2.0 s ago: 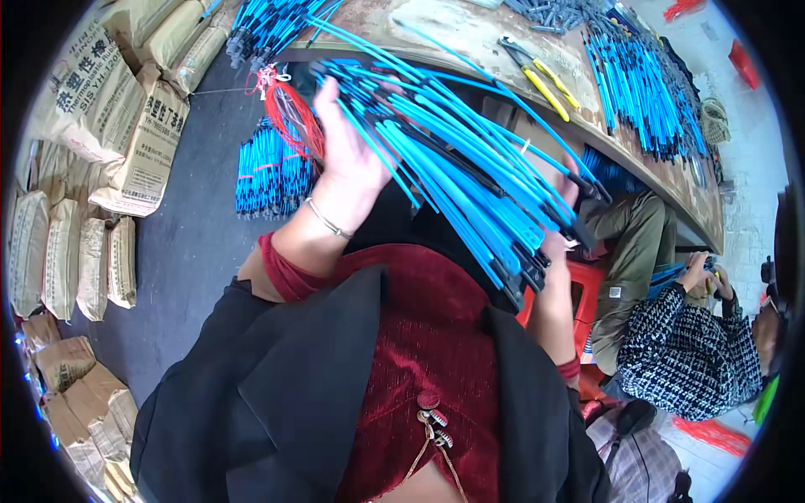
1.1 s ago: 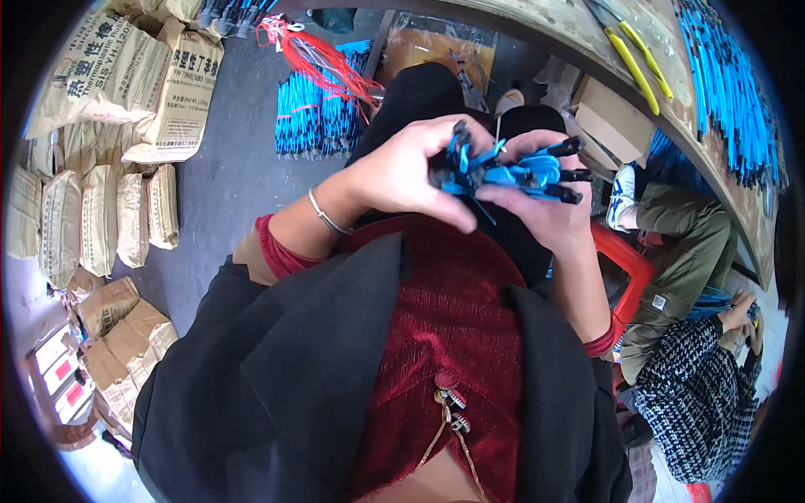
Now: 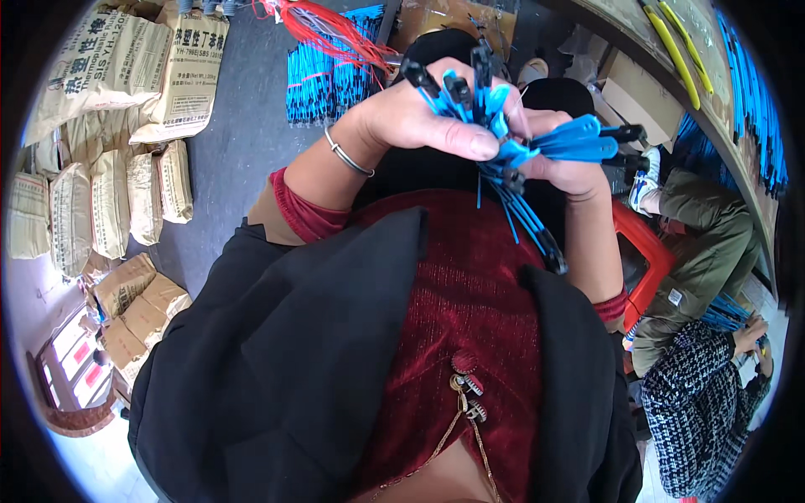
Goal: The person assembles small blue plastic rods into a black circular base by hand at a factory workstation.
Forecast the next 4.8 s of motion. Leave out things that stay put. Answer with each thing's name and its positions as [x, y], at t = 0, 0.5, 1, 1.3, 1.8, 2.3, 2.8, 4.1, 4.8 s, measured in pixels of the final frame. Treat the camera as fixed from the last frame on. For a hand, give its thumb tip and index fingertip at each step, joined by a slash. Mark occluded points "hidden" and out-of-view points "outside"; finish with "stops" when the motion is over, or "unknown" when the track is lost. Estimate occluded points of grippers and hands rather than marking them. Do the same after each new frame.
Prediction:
wired bundle of blue umbrella ribs: [509, 145] [513, 175] [503, 150] [507, 124] [537, 106] [536, 105] [487, 153] [496, 124] [513, 145]
dark gray plastic hub: hidden hidden hidden hidden hidden hidden [496, 89] [510, 95] [518, 122]
left hand: [491, 156]/[519, 134] [498, 184]/[523, 165] [492, 155]/[503, 138] [507, 124]/[509, 110] outside unknown
right hand: [509, 168]/[496, 139] [509, 200]/[499, 171] [493, 168]/[498, 156] [504, 135]/[512, 129] [535, 119]/[536, 92] [534, 117]/[531, 90] [491, 169]/[501, 145] [492, 136]/[519, 98] [526, 170]/[535, 135]

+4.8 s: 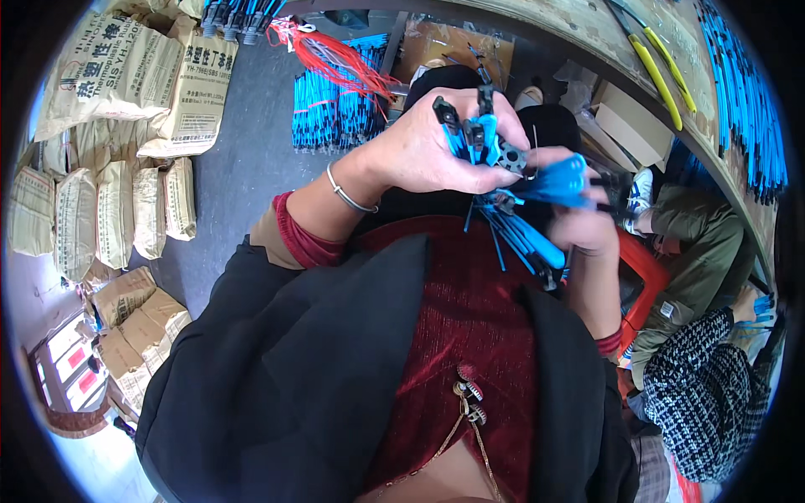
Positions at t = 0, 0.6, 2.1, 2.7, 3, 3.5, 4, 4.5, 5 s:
wired bundle of blue umbrella ribs: [506, 176] [517, 193] [513, 164] [502, 151] [498, 154] [496, 153] [518, 141] [514, 125] [540, 192]
dark gray plastic hub: [509, 156] [533, 166] [520, 154] [505, 143] [498, 148] [498, 149] hidden hidden hidden
left hand: [506, 180]/[516, 151] [522, 185]/[537, 146] [487, 196]/[502, 133] [501, 166]/[475, 126] [501, 174]/[478, 137] [506, 168]/[491, 135] [527, 149]/[509, 93] [522, 135]/[509, 94] [533, 199]/[542, 156]
right hand: [518, 198]/[526, 166] [530, 198]/[542, 180] [499, 186]/[509, 111] [511, 178]/[532, 125] [506, 176]/[510, 145] [509, 172]/[511, 156] [532, 149]/[533, 137] [674, 86]/[690, 67] [659, 57]/[667, 40]

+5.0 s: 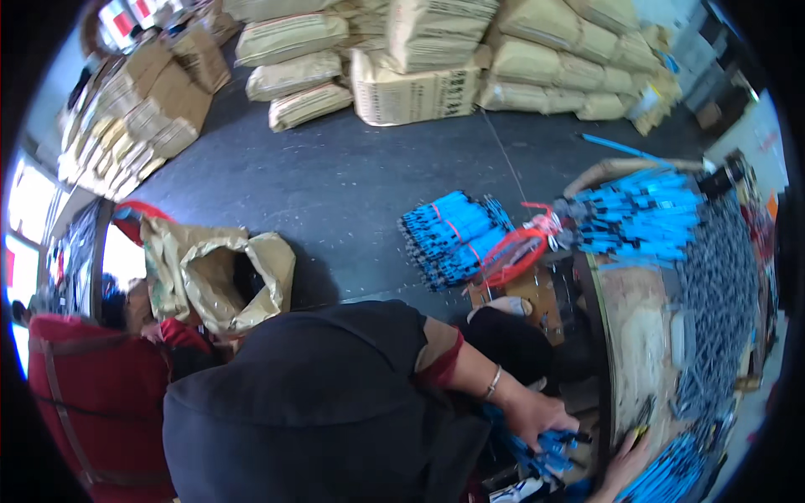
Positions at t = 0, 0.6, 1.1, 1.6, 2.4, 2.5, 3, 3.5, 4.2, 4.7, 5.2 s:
wired bundle of blue umbrella ribs: [541, 450] [544, 433] [546, 433] [541, 446] [552, 405] [550, 404] [540, 427] [542, 433] [543, 433] [530, 439] [565, 414]
dark gray plastic hub: hidden [548, 431] [553, 433] [552, 423] [551, 407] [551, 406] [540, 427] [543, 434] [546, 432] [532, 435] hidden
yellow-handled pliers: [639, 428] [549, 475] [550, 466] [526, 485] [513, 451] [516, 448] [505, 469] [521, 466] [529, 466] [522, 481] [570, 480]
left hand: [535, 451]/[558, 438] [533, 445]/[549, 436] [536, 446]/[556, 432] [526, 456]/[544, 448] [534, 429]/[549, 427] [539, 425]/[551, 421] [524, 443]/[541, 436] [529, 448]/[545, 437] [531, 446]/[548, 434] [518, 452]/[534, 445] [559, 431]/[574, 419]
right hand: [635, 435]/[650, 430] [545, 477]/[571, 476] [541, 473]/[556, 463] [504, 502]/[521, 474] [502, 496]/[490, 454] [496, 486]/[502, 444] outside/[482, 461] [501, 490]/[526, 468] [510, 482]/[542, 463] [513, 500]/[510, 502] [551, 495]/[551, 491]

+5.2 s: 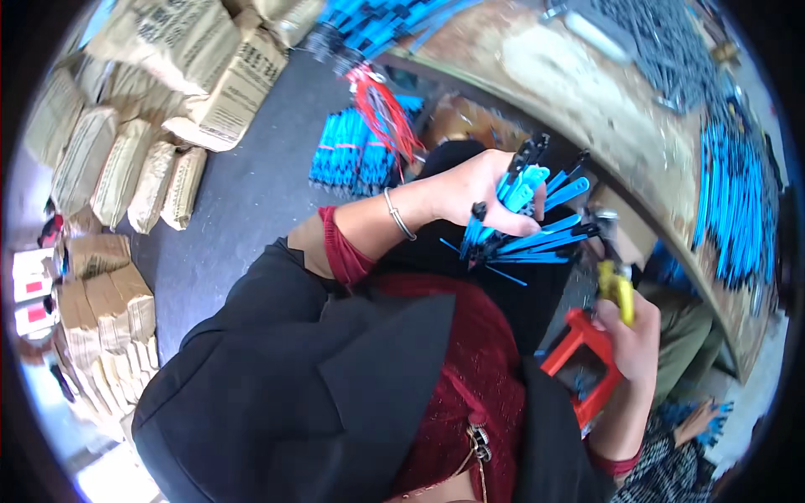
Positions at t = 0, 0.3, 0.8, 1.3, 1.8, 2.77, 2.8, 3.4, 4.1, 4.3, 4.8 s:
wired bundle of blue umbrella ribs: [518, 211] [467, 40] outside hidden hidden hidden hidden hidden hidden hidden hidden
yellow-handled pliers: [613, 274] [673, 235] [670, 182] [674, 170] stops
bunch of loose blue umbrella ribs: hidden hidden hidden hidden hidden hidden hidden [656, 109] [641, 157] [633, 170] [655, 151]
left hand: [529, 234]/[538, 207] [538, 15]/[508, 3] outside outside [640, 240]/[682, 206] [668, 141]/[665, 131] [667, 133]/[664, 122] [657, 58]/[676, 78] [675, 162]/[678, 162] [670, 158]/[674, 164] [681, 115]/[681, 121]
right hand: [607, 304]/[606, 298] [659, 262]/[662, 250] [659, 214]/[676, 194] [655, 174]/[672, 173] [743, 204]/[742, 205] [700, 179]/[706, 183] [699, 174]/[704, 183] [696, 144]/[691, 136] [705, 174]/[712, 182] [731, 162]/[733, 169] [715, 171]/[704, 173]

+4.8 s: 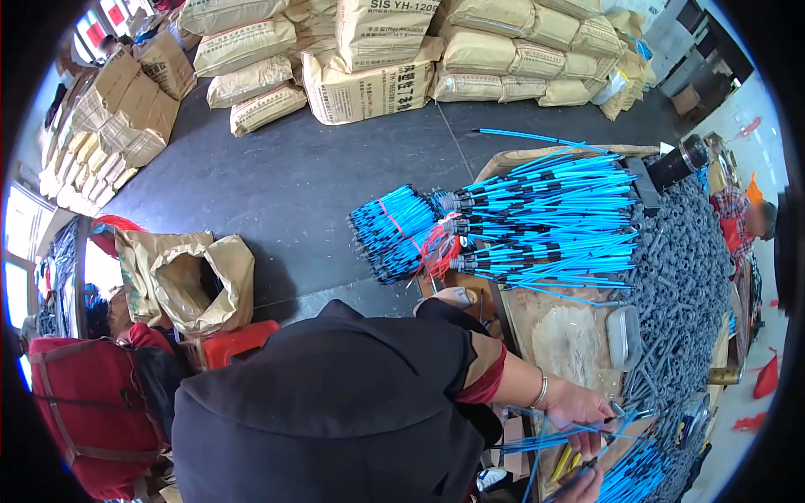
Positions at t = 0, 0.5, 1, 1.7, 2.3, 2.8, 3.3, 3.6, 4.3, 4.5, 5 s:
bunch of loose blue umbrella ribs: [572, 436] [555, 438] [540, 422] [568, 431] [550, 442] [560, 433] [566, 427] [566, 421] [552, 436] [550, 421] [581, 427]
left hand: [609, 431]/[606, 434] [590, 453]/[591, 450] [569, 433]/[570, 439] [584, 420]/[581, 431] [586, 440]/[602, 439] [603, 432]/[606, 428] [588, 439]/[590, 441] [598, 427]/[597, 428] [586, 441]/[599, 432] [584, 413]/[595, 412] [588, 413]/[592, 422]
right hand: [599, 474]/[594, 467] [632, 460]/[633, 464] [611, 439]/[618, 440] [648, 467]/[645, 470] [589, 484]/[582, 481] [591, 448]/[583, 445] [628, 454]/[629, 461] [650, 453]/[653, 457] [579, 457]/[577, 452] [565, 440]/[567, 435] [612, 453]/[614, 460]

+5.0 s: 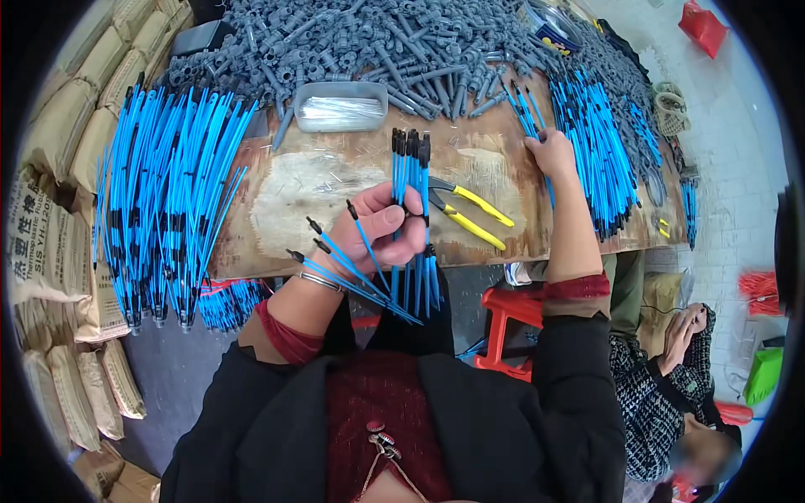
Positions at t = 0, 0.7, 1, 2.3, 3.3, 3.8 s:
left hand: [389, 213]/[410, 207] [396, 189]/[413, 183] [384, 180]/[408, 174] [394, 206]/[413, 200] [396, 217]/[410, 207] [404, 199]/[419, 189]
right hand: [527, 140]/[539, 139] [480, 235]/[486, 235] [457, 224]/[467, 226] [561, 198]/[551, 210] [569, 132]/[572, 133] [568, 123]/[566, 116]

